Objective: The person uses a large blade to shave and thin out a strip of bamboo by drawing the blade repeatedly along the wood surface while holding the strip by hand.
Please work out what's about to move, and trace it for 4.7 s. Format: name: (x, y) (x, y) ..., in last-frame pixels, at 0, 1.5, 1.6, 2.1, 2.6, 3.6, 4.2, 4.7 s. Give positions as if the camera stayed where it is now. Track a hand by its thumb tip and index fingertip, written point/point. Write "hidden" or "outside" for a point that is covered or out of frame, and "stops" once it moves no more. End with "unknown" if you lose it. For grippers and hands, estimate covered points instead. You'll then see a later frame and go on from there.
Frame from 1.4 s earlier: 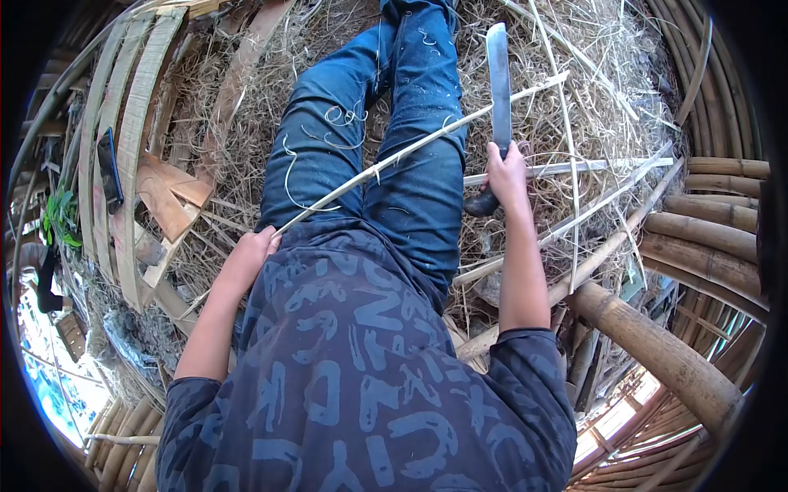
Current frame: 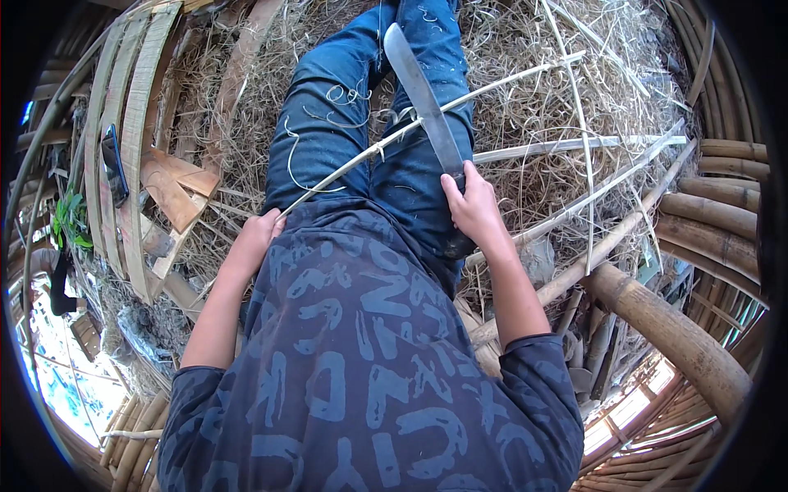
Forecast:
machete with black handle: (438, 135) (449, 143) (460, 139) (445, 146) (443, 153) (438, 159) (436, 159) (427, 157)
long thin bamboo strip: (377, 148) (391, 136) (395, 135) (393, 137) (389, 137) (388, 134) stops
right hand: (449, 170)/(458, 171) (458, 182)/(457, 190) (459, 175)/(461, 183) (458, 189)/(458, 196) (453, 195)/(452, 201) (453, 202)/(451, 206) (452, 201)/(448, 206) (441, 201)/(441, 205)

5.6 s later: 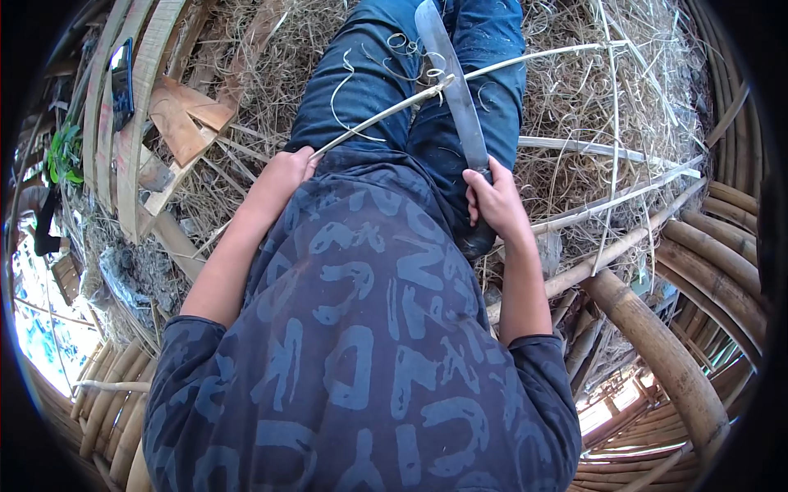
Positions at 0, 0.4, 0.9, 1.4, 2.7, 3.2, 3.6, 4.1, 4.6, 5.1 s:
machete with black handle: (465, 121) (486, 117) (469, 123) (463, 125) (460, 123) (496, 119) (489, 111) (591, 117) (578, 102) (568, 69)
long thin bamboo strip: (440, 87) (439, 82) (436, 88) (434, 88) (424, 86) (433, 83) (435, 100) (291, 2) (389, 60) (388, 116)
left hand: (316, 158)/(309, 162) (318, 156)/(311, 159) (315, 158)/(310, 161) (315, 155)/(310, 158) (316, 154)/(310, 158) (314, 158)/(306, 161) (307, 164)/(292, 167) (249, 75)/(242, 94) (278, 143)/(265, 160) (276, 157)/(265, 168)
right hand: (463, 171)/(465, 173) (478, 162)/(478, 168) (470, 170)/(468, 177) (468, 170)/(466, 175) (459, 169)/(462, 172) (477, 158)/(478, 163) (477, 155)/(478, 162) (556, 151)/(556, 155) (530, 146)/(541, 146) (554, 112)/(556, 113)

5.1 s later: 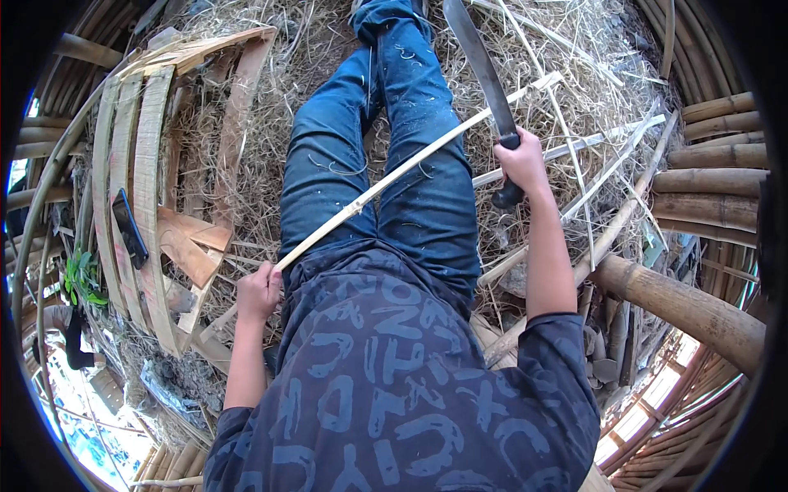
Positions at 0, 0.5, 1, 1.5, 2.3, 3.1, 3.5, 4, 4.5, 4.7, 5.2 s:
machete with black handle: (496, 98) (496, 98) (495, 99) (494, 103) (477, 114) (483, 108) (449, 136) (386, 183) stops
long thin bamboo strip: (358, 204) (357, 208) (359, 205) (362, 205) (369, 193) (370, 183) (372, 184) (366, 185) (369, 178) (369, 177) (358, 174)
left hand: (277, 267)/(271, 276) (281, 266)/(276, 276) (285, 267)/(280, 275) (287, 268)/(284, 275) (292, 264)/(289, 269) stops
right hand: (498, 146)/(501, 145) (489, 138)/(494, 140) (485, 142)/(489, 146) (482, 147)/(486, 150) (470, 159)/(473, 162) (470, 161)/(473, 162) (449, 188)/(453, 180) (412, 226)/(412, 211) (414, 235)/(412, 221) (415, 231)/(412, 218) (407, 244)/(407, 232)

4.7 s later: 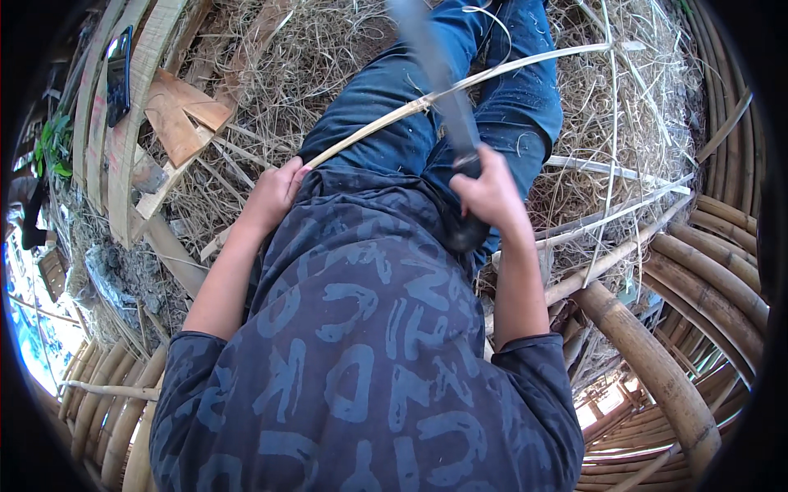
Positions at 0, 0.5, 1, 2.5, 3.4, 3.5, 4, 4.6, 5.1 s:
machete with black handle: (456, 117) (458, 112) (409, 143) (586, 65) (574, 66) (571, 67) (589, 52) (574, 61) (537, 74)
long thin bamboo strip: (422, 103) (411, 95) (394, 91) (403, 113) (394, 108) (395, 107) (397, 99) (400, 100) (406, 98)
right hand: (457, 178)/(456, 164) (449, 188)/(451, 175) (436, 222)/(430, 199) (567, 92)/(572, 96) (550, 91)/(551, 96) (545, 94)/(547, 98) (572, 80)/(573, 86) (552, 91)/(553, 93) (517, 113)/(517, 117)

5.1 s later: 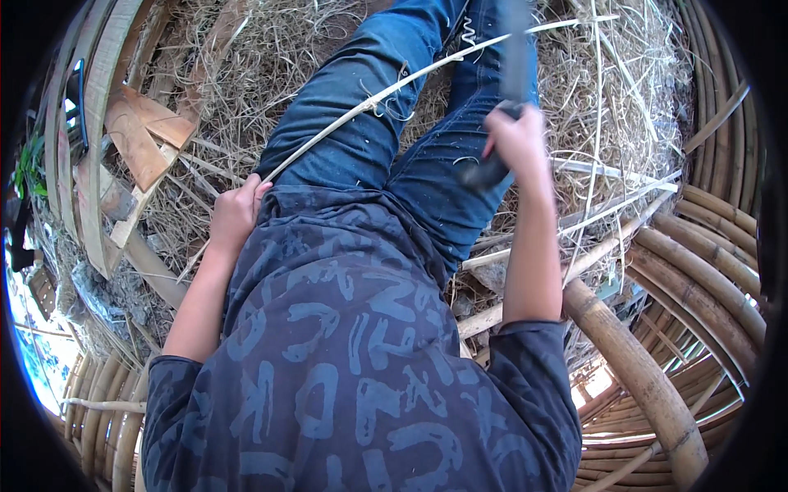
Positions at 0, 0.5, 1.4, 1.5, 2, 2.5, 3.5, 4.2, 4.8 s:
machete with black handle: (513, 74) (399, 119) (406, 115) (405, 118) (554, 50) (523, 47) (469, 74) (413, 86) (569, 57)
right hand: (490, 117)/(490, 122) (426, 175)/(422, 168) (413, 198)/(414, 177) (406, 197)/(410, 179) (529, 92)/(535, 94) (489, 93)/(494, 90) (442, 135)/(445, 123) (417, 155)/(418, 135) (555, 88)/(558, 92)

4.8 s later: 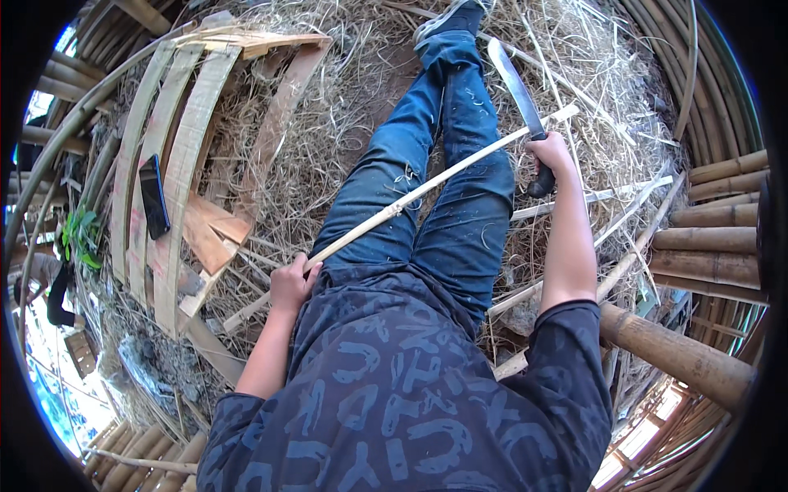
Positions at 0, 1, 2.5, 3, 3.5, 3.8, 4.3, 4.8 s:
machete with black handle: (529, 113) (529, 110) (456, 114) (514, 84) (455, 97) (474, 101) (444, 126) (462, 119)
long thin bamboo strip: (395, 208) (388, 205) (370, 187) (375, 190) (368, 190) (371, 190) (358, 182) (370, 189)
right hand: (527, 144)/(531, 147) (521, 143)/(524, 148) (464, 153)/(465, 155) (515, 117)/(517, 124) (471, 134)/(471, 132) (466, 138)/(466, 145) (445, 170)/(447, 174) (463, 165)/(465, 166)

